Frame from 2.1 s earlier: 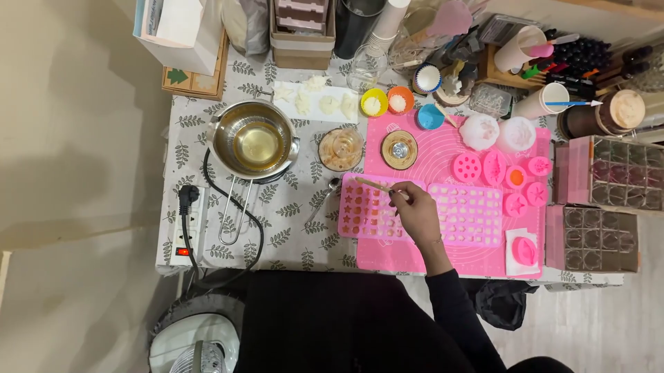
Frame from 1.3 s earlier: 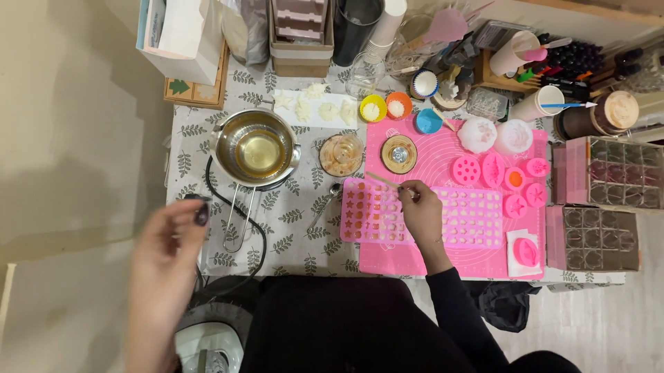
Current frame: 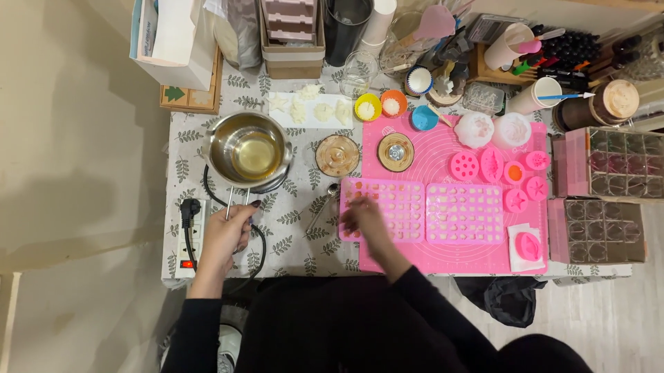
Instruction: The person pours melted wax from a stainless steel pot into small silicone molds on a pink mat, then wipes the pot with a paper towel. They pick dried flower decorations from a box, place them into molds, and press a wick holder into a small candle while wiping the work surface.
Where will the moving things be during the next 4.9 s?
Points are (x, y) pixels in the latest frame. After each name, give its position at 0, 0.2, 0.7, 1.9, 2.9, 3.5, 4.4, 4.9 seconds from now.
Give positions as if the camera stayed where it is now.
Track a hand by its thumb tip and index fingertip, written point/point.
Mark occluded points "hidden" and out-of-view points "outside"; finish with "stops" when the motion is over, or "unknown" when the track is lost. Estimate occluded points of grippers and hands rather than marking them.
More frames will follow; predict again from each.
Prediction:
stainless steel pot: (248, 150) (220, 142) (160, 159) (164, 151) (247, 149) (300, 133) (308, 133) (310, 132)
wooden stirring stick: (330, 177) (304, 188) (297, 176) (293, 178) (307, 199) (406, 193) (408, 185) (410, 183)
left hand: (253, 208)/(253, 214) (239, 208)/(240, 215) (197, 229)/(201, 237) (200, 227)/(201, 237) (261, 223)/(263, 233) (308, 201)/(305, 213) (312, 195)/(306, 204) (312, 193)/(303, 202)
right hand: (356, 203)/(353, 201) (300, 210)/(299, 206) (286, 194)/(286, 191) (285, 193)/(284, 191) (315, 221)/(313, 218) (409, 213)/(406, 213) (413, 202)/(408, 203) (414, 202)/(409, 202)

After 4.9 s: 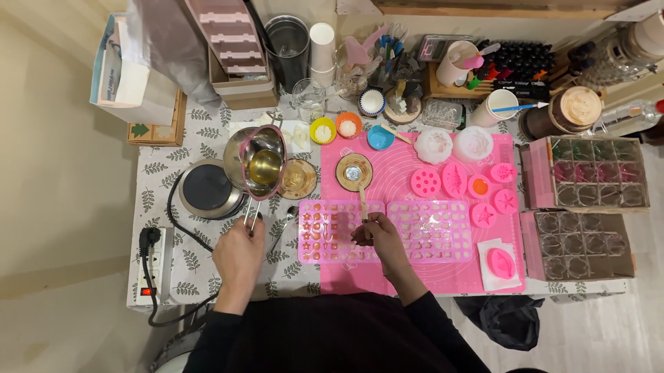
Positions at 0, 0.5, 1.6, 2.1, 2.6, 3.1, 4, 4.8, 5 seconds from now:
stainless steel pot: (255, 162) (264, 161) (278, 161) (280, 161) (281, 164) (279, 165) (287, 161) stops
wooden stirring stick: (363, 203) (365, 207) (358, 207) (352, 208) (353, 211) (359, 216) (380, 220) stops
left hand: (257, 221)/(252, 229) (260, 220)/(253, 225) (264, 221)/(256, 227) (266, 221)/(259, 228) (263, 223)/(254, 228) (262, 225)/(253, 232) (272, 221)/(262, 230) stops
right hand: (368, 222)/(364, 222) (369, 225)/(366, 225) (365, 228)/(362, 225) (360, 228)/(356, 226) (360, 232)/(357, 231) (366, 237)/(364, 235) (387, 240)/(385, 239) (389, 238)/(386, 237) (393, 232)/(390, 233)

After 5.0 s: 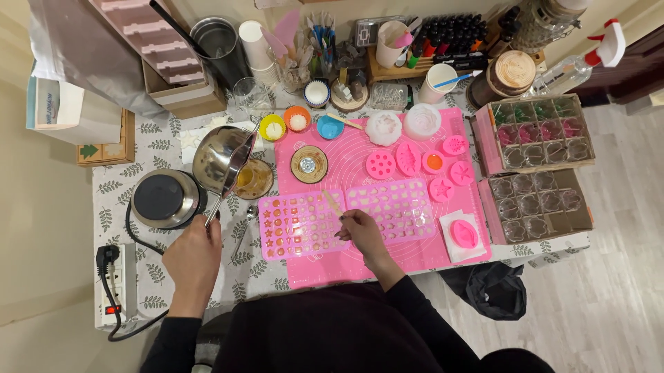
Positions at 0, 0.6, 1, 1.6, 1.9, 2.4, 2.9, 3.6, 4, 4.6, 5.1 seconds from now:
wooden stirring stick: (333, 204) (377, 149) (336, 134) stops
pink oval silicone mold: (464, 234) (464, 234) (464, 234) (464, 234) (464, 234) (464, 234) (467, 229) (471, 197) (461, 192) stops
right hand: (345, 218)/(342, 219) (393, 159)/(388, 158) (345, 135)/(342, 141) (351, 123)/(351, 121) (343, 121)/(347, 121) (368, 152)/(370, 141) (459, 232)/(489, 222) (473, 210)/(486, 190) (463, 202)/(477, 183) (464, 249)/(488, 250) (472, 245)/(471, 257)

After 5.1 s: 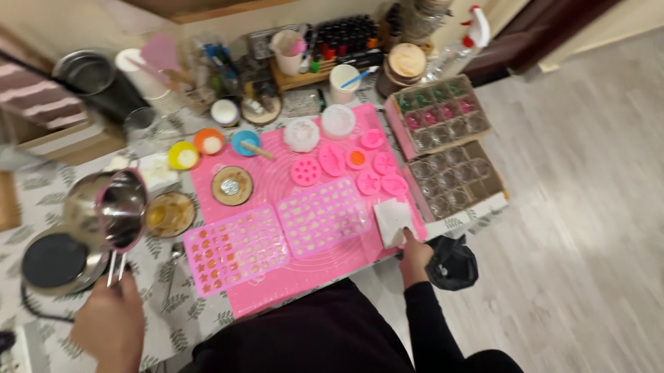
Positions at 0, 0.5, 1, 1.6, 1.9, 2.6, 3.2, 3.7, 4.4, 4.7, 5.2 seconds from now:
stainless steel pot: (106, 209) (106, 211) (91, 218) (87, 222) (90, 220) (87, 222) (81, 218) (111, 220) (83, 230) (122, 227) (131, 230)
white paper towel: (394, 222) (407, 224) (400, 220) (388, 222) (394, 222) (382, 220) (192, 197) (146, 216) (143, 199) (107, 233) (99, 250)
left hand: (130, 274)/(124, 292) (128, 276)/(124, 295) (122, 282)/(119, 298) (111, 287)/(113, 297) (116, 284)/(117, 292) (119, 282)/(122, 296) (143, 278)/(156, 287) (162, 281)/(173, 294) (121, 297)/(134, 316) (141, 303)/(144, 318) (159, 301)/(164, 314)
right hand: (405, 228)/(407, 240) (417, 227)/(416, 231) (411, 223)/(418, 224) (395, 221)/(405, 212) (403, 219)/(408, 213) (396, 215)/(392, 218) (228, 187)/(216, 193) (169, 209)/(167, 204) (196, 177)/(189, 166) (144, 220)/(134, 216) (123, 254)/(108, 251)

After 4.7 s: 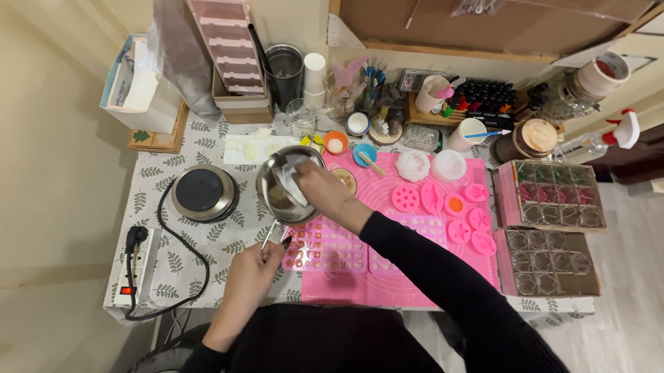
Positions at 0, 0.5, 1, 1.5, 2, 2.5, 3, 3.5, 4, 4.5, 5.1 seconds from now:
stainless steel pot: (292, 183) (293, 188) (297, 182) (299, 196) (309, 195) (302, 190) (313, 191) (305, 182) (316, 186) (336, 188) (358, 184)
white paper towel: (292, 183) (279, 192) (280, 176) (299, 194) (305, 205) (283, 198) (298, 187) (296, 184) (304, 201) (318, 197) (342, 179)
left hand: (282, 247)/(275, 261) (291, 253)/(286, 266) (279, 250)/(276, 265) (281, 260)/(280, 273) (285, 259)/(283, 272) (278, 253)/(275, 264) (287, 248)/(283, 263) (283, 245)/(282, 259) (290, 246)/(282, 259) (309, 246)/(299, 259) (326, 240)/(313, 254)
right hand: (303, 185)/(297, 179) (278, 204)/(268, 198) (290, 211)/(282, 203) (316, 212)/(315, 209) (318, 215)/(310, 208) (298, 209)/(282, 203) (307, 198)/(296, 186) (313, 191)/(308, 183) (312, 198)/(311, 196) (322, 205)/(323, 198) (347, 190)/(343, 173)

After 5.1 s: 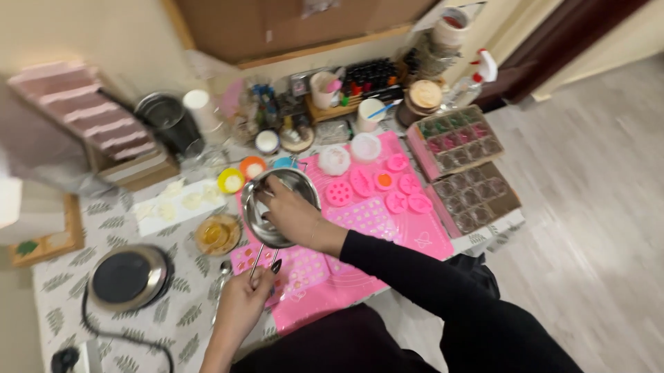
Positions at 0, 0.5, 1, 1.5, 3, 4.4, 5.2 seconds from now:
stainless steel pot: (281, 207) (325, 199) (334, 195) (339, 192) (320, 193) (247, 220) (141, 269)
white paper towel: (261, 210) (311, 196) (316, 188) hidden (305, 203) (263, 241) (145, 289)
left hand: (272, 274)/(265, 293) (302, 259)/(292, 275) (310, 253)/(296, 269) (320, 251)/(312, 268) (312, 252)/(311, 267) (255, 287)/(255, 303) (161, 340)/(171, 352)
right hand: (271, 219)/(260, 204) (320, 206)/(311, 189) (330, 205)/(320, 190) (335, 198)/(328, 183) (308, 203)/(302, 200) (255, 232)/(256, 229) (138, 273)/(126, 268)

